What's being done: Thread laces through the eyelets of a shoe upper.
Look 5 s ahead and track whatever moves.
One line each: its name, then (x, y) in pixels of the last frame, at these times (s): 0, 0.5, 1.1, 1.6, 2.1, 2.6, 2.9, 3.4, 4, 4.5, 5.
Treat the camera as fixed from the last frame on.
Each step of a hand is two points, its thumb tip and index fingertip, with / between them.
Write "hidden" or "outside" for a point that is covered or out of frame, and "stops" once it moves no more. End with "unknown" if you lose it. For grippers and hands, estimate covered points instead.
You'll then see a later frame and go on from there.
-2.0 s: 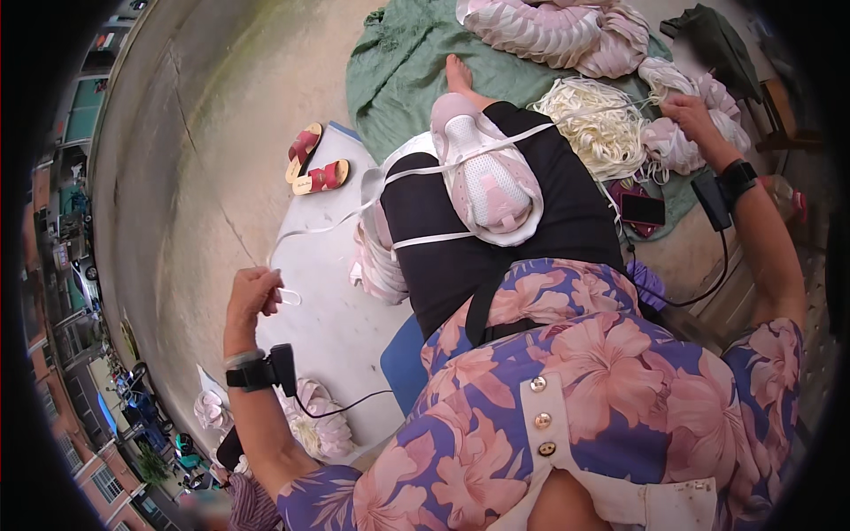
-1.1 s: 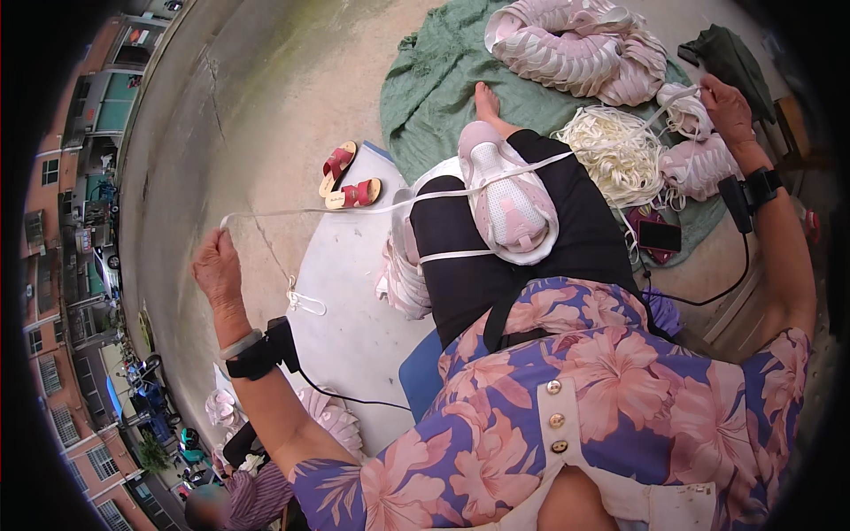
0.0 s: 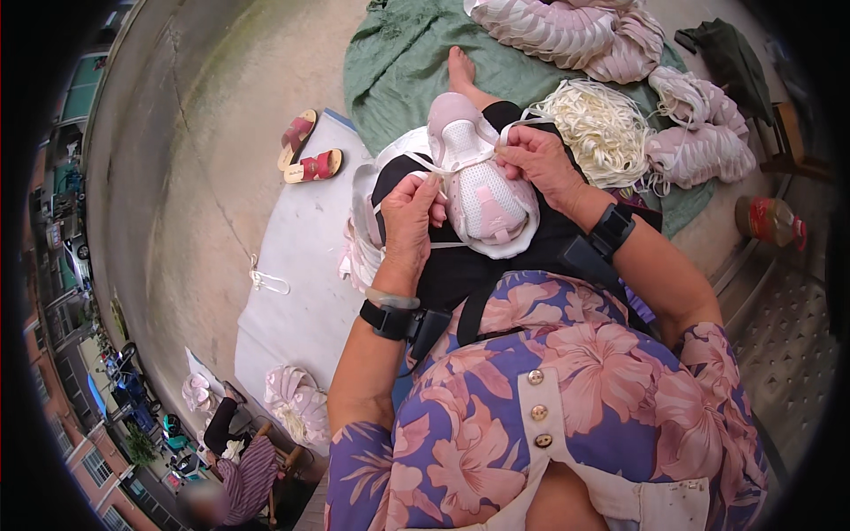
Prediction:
flat white shoelace: (470, 162) (468, 164) (466, 163) (467, 162) (470, 160) (467, 162) (465, 165) stops
left hand: (433, 175)/(437, 189) (440, 186)/(443, 188) (440, 165)/(441, 170) (439, 166)/(440, 170) (454, 164)/(447, 168) (472, 190)/(447, 158) (464, 193)/(449, 169) (449, 184)/(450, 170) (448, 182)/(453, 167) (447, 178)/(455, 170) (451, 179)/(458, 172)
right hand: (500, 149)/(498, 153) (492, 157)/(494, 153) (489, 183)/(495, 160) (496, 181)/(488, 148) (500, 168)/(493, 142) (499, 166)/(493, 149) (479, 179)/(482, 145) (473, 177)/(470, 137) (471, 182)/(473, 167) (463, 182)/(464, 167) (472, 182)/(474, 169)

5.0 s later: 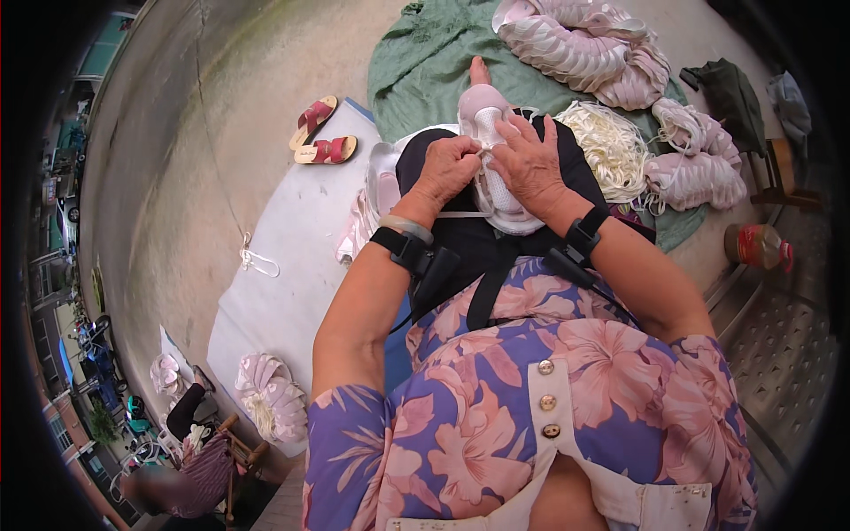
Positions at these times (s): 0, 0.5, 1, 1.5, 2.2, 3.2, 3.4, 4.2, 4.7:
pink and white shoe upper: (497, 162) (503, 164) (510, 160) (513, 158) (512, 160) (512, 156) (507, 156) (518, 155) (517, 151)
flat white shoelace: (483, 151) (501, 151) (514, 153) (511, 154) (515, 173) (504, 141) (500, 142) (518, 149) (516, 143)
left hand: (474, 159)/(481, 156) (471, 158)/(474, 130) (479, 147)/(479, 141) (483, 142)/(481, 140) (465, 142)/(466, 136) (495, 143)/(473, 126) (499, 152)/(474, 132) (508, 157)/(505, 150) (506, 150)/(509, 143)
right hand: (494, 164)/(498, 152) (550, 195)/(558, 195) (603, 191)/(604, 172) (543, 179)/(547, 179) (649, 311)/(657, 308) (518, 169)/(516, 127) (521, 165)/(513, 132) (530, 157)/(519, 144) (529, 149)/(526, 141)

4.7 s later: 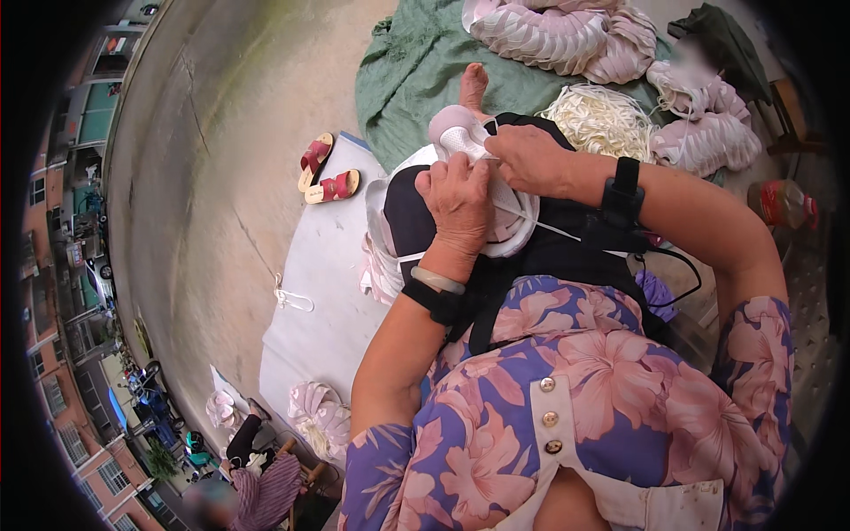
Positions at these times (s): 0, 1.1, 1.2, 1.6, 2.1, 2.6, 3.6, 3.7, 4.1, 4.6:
flat white shoelace: (493, 165) (498, 172) (498, 173) (468, 183) (459, 184) (473, 176) (485, 204) (479, 208) (481, 181) (482, 172)
left hand: (484, 174)/(484, 167) (486, 175)/(482, 171) (488, 178)/(485, 173) (343, 360)/(342, 363) (239, 377)/(254, 372) (259, 422)/(283, 416) (207, 523)/(221, 508) (196, 449)/(200, 437) (291, 230)/(290, 214) (408, 162)/(414, 158)
right hand: (507, 168)/(503, 159) (503, 195)/(513, 181) (507, 191)/(518, 179) (501, 182)/(515, 171) (494, 157)/(492, 144) (493, 125)/(495, 137) (555, 242)/(540, 210) (607, 243)/(582, 217) unknown

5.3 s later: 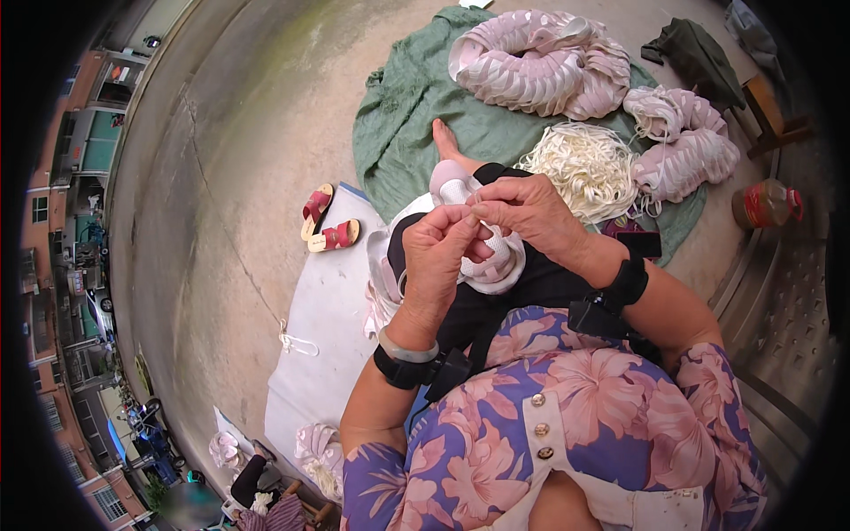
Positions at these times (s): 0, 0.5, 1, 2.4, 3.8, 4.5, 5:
flat white shoelace: (474, 212) (473, 214) (523, 214) (502, 254) (516, 257) (515, 247) (511, 237)
left hand: (471, 214)/(481, 215) (470, 217)/(478, 216) (515, 252)/(522, 249) (526, 283)/(521, 304) (532, 300)/(519, 303) (537, 302)/(527, 310) (532, 299)/(523, 312)
right hand: (479, 208)/(470, 207) (476, 214)/(470, 210) (563, 90)/(555, 91) (462, 218)/(463, 216) (448, 204)/(454, 190) (486, 217)/(488, 215) (487, 208)/(480, 198)

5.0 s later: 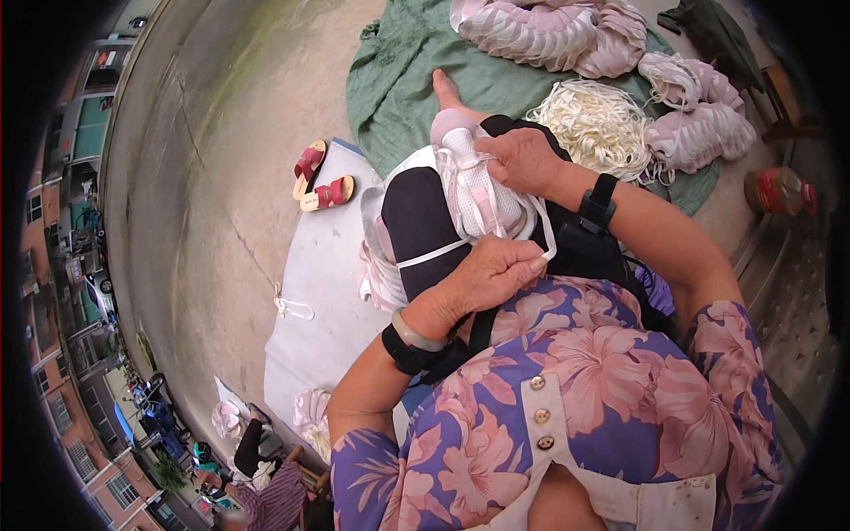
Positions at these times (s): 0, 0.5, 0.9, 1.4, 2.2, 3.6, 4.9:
flat white shoelace: (521, 195) (516, 193) (517, 194) (512, 177) (485, 201) (528, 192) (477, 179)
left hand: (544, 266)/(533, 280) (532, 263)/(524, 281) (532, 260)/(529, 280) (564, 273)/(558, 312) (608, 322)/(590, 327) (468, 370)/(475, 360) (464, 233)/(451, 230)
right hand: (492, 162)/(485, 150) (505, 146)/(510, 147) (505, 137)/(503, 134) (453, 152)/(461, 134) (523, 188)/(524, 185) (646, 114)/(622, 103) (507, 208)/(515, 182)

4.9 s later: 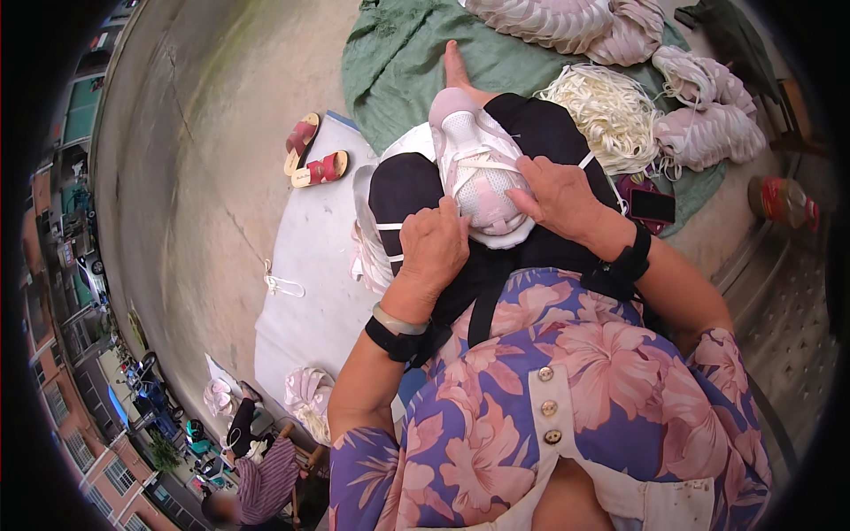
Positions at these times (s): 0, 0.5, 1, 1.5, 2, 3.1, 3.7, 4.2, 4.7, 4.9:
flat white shoelace: (482, 165) (472, 159) (465, 164) (478, 159) (484, 155) (472, 155) stops
left hand: (465, 221)/(452, 217) (456, 211)/(446, 214) (457, 215)/(448, 216) (462, 208)/(447, 188) (477, 202)/(454, 178) (380, 222)/(376, 227) (228, 318)/(230, 321) (386, 223)/(395, 242) (436, 158)/(442, 155) (428, 168)/(435, 166)
right hand: (513, 198)/(523, 171) (484, 218)/(475, 200) (476, 234)/(466, 206) (522, 205)/(521, 178) (520, 202)/(514, 186) (571, 138)/(569, 131) (771, 147)/(768, 135) (570, 167)/(572, 183) (501, 128)/(501, 134) (501, 133)/(501, 139)

